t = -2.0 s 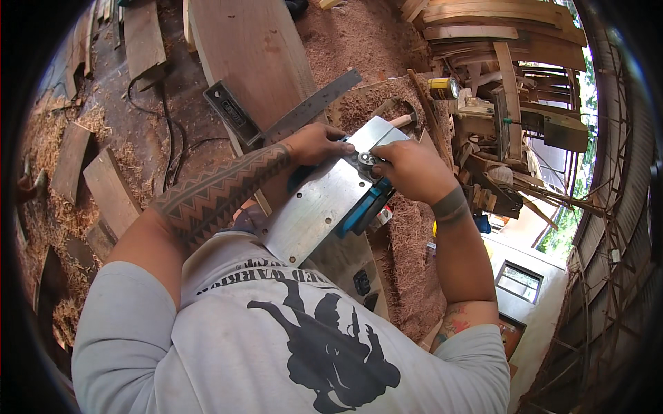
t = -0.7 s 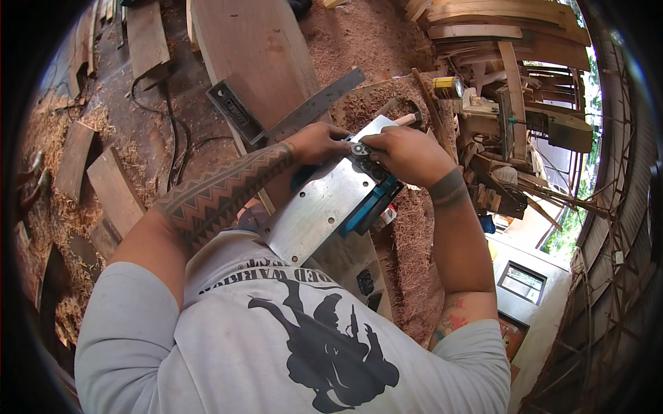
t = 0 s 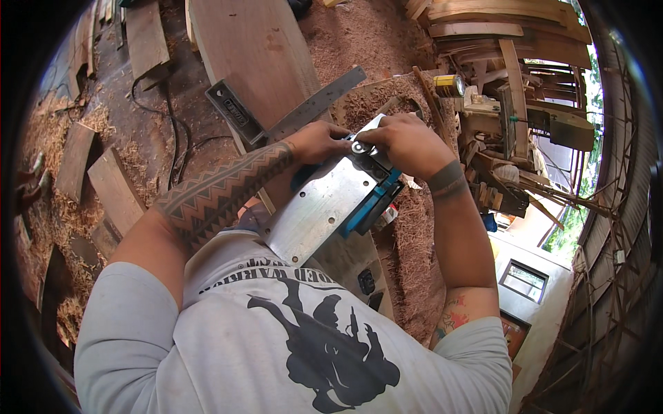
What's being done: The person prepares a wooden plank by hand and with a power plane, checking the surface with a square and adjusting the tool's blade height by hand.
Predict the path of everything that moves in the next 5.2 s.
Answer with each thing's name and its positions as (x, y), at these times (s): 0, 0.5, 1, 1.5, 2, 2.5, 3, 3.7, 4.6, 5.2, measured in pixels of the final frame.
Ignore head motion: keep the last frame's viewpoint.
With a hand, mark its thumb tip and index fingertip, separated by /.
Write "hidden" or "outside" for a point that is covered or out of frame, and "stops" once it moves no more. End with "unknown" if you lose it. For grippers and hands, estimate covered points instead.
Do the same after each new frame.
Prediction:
steel try square with black handle: (282, 126) (282, 126) (282, 126) (282, 126) (282, 126) (282, 126) (282, 126) (282, 126) (282, 126) (275, 140)
metal T-shaped socket wrench: (359, 147) (359, 147) (427, 131) (438, 144) (419, 144) (399, 115) (385, 109) (397, 213) hidden hidden
left hand: (348, 147)/(351, 140) (349, 148)/(351, 140) (353, 153)/(354, 145) (350, 155)/(353, 144) (350, 156)/(354, 145) (345, 155)/(349, 141) (345, 158)/(354, 148) (348, 151)/(346, 136) (225, 131)/(207, 140) (232, 126)/(245, 117)
right hand: (382, 149)/(364, 138) (381, 146)/(364, 140) (408, 143)/(409, 125) (415, 152)/(426, 144) (400, 150)/(411, 138) (379, 121)/(395, 113) (364, 119)/(380, 107) (390, 221)/(396, 218) (388, 180)/(391, 167) (387, 187)/(390, 175)

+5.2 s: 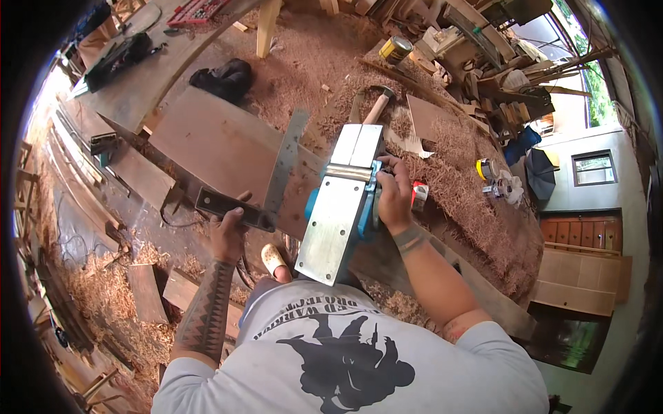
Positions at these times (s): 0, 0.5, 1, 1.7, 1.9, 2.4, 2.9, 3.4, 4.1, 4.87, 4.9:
blue electric planer with silver sole: (343, 199) (339, 199) (344, 201) (345, 196) (342, 196) (329, 197) (328, 196) (330, 197) (350, 199) stops
steel try square with black handle: (273, 199) (292, 205) (325, 222) (328, 216) (332, 218) (330, 214) (330, 213) (328, 215) (332, 218) stops
left hand: (238, 209)/(245, 197) (263, 232)/(255, 212) (292, 251)/(283, 224) (305, 254)/(294, 227) (306, 252)/(295, 226) (297, 259)/(286, 233) (298, 260)/(283, 235) (296, 261)/(289, 240) (305, 262)/(295, 241) (312, 268)/(301, 247) (312, 269)/(301, 248)
right hand: (382, 175)/(378, 164) (376, 178)/(374, 165) (370, 175)/(370, 167) (388, 163)/(379, 154) (382, 157)/(373, 150) (354, 168)/(356, 152) (350, 159)/(350, 150) (352, 155)/(352, 149) (377, 172)/(372, 162) (374, 178)/(370, 158) (374, 178)/(370, 158)

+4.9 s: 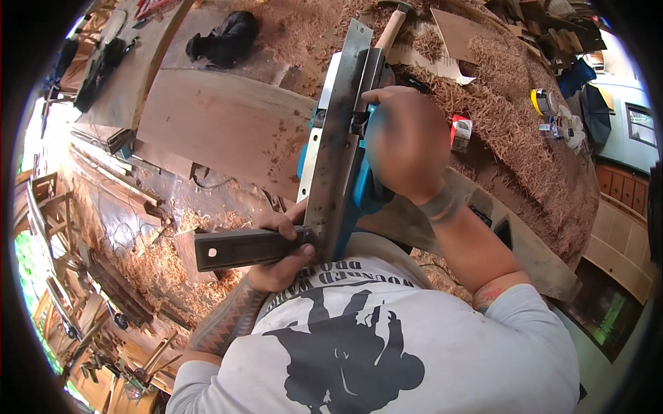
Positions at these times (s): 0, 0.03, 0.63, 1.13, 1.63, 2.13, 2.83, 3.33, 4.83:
steel try square with black handle: (324, 194) (324, 193) (325, 201) (324, 204) (324, 207) (324, 208) (324, 209) (323, 209) hidden
left hand: (309, 250)/(289, 230) (308, 251)/(289, 231) (311, 257)/(292, 242) (308, 261)/(289, 244) (309, 268)/(289, 251) stops
right hand: (382, 127)/(373, 100) (382, 127)/(372, 99) (381, 129)/(376, 92) (382, 129)/(377, 86) unknown

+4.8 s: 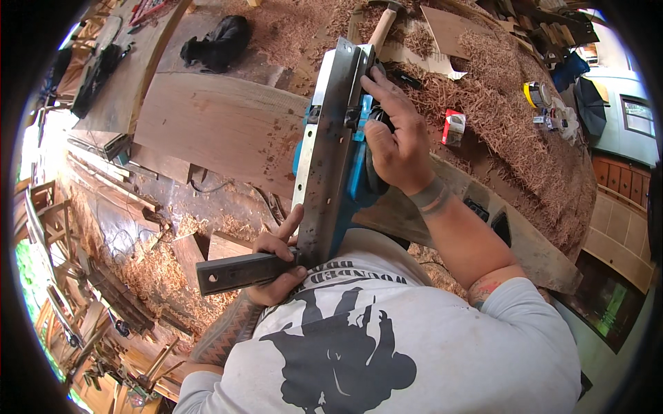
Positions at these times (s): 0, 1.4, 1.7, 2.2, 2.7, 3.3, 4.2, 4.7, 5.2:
right hand: (370, 120)/(369, 82) (370, 114)/(368, 84) (372, 113)/(366, 87) (373, 117)/(363, 103) stops

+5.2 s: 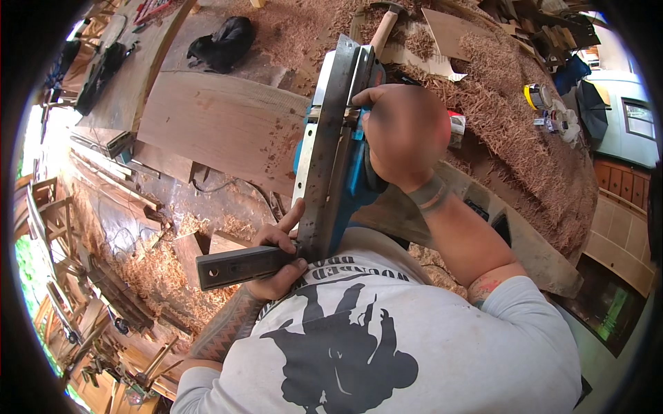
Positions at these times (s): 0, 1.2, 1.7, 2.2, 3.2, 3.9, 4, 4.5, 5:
blue electric planer with silver sole: (342, 152) (342, 153) (340, 149) (340, 145) (347, 144) (362, 137) (361, 137) (364, 133) (368, 136)
steel try square with black handle: (317, 204) (317, 203) (285, 185) (239, 136) (231, 151) stops
metal T-shaped socket wrench: hidden hidden hidden hidden hidden (352, 49) (349, 54) (348, 40) (306, 56)
left hand: (301, 261)/(287, 248) (300, 258)/(288, 244) (288, 231)/(274, 220) (259, 169)/(256, 150) (292, 178)/(287, 140) (379, 179)/(344, 109) stops
right hand: (369, 116)/(360, 103) (370, 111)/(360, 103) (372, 109)/(364, 100) (375, 106)/(366, 98) (434, 184)/(438, 169) (339, 81)/(355, 72) (337, 82)/(354, 74) (328, 69)/(345, 69) (303, 85)/(305, 73)

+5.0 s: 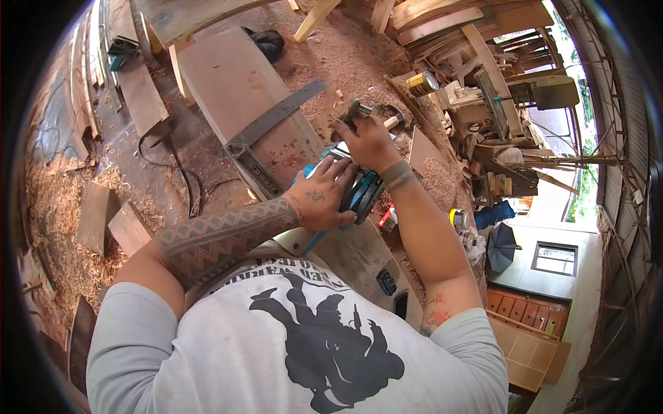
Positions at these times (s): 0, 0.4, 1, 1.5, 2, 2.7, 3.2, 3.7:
blue electric planer with silver sole: (340, 190) (339, 189) (338, 186) (328, 186) stops
steel try square with black handle: (249, 135) (249, 135) (249, 135) (253, 127) (259, 136) (298, 180) (300, 184) (300, 187)
metal T-shaped socket wrench: (352, 114) (349, 110) (413, 179) hidden hidden hidden hidden hidden
right hand: (337, 130)/(340, 123) (335, 125)/(344, 122) (399, 183)/(400, 191) (350, 235)/(356, 230) (376, 216)/(379, 212) (368, 178)/(376, 161) (368, 175)/(375, 163) (362, 178)/(369, 166)

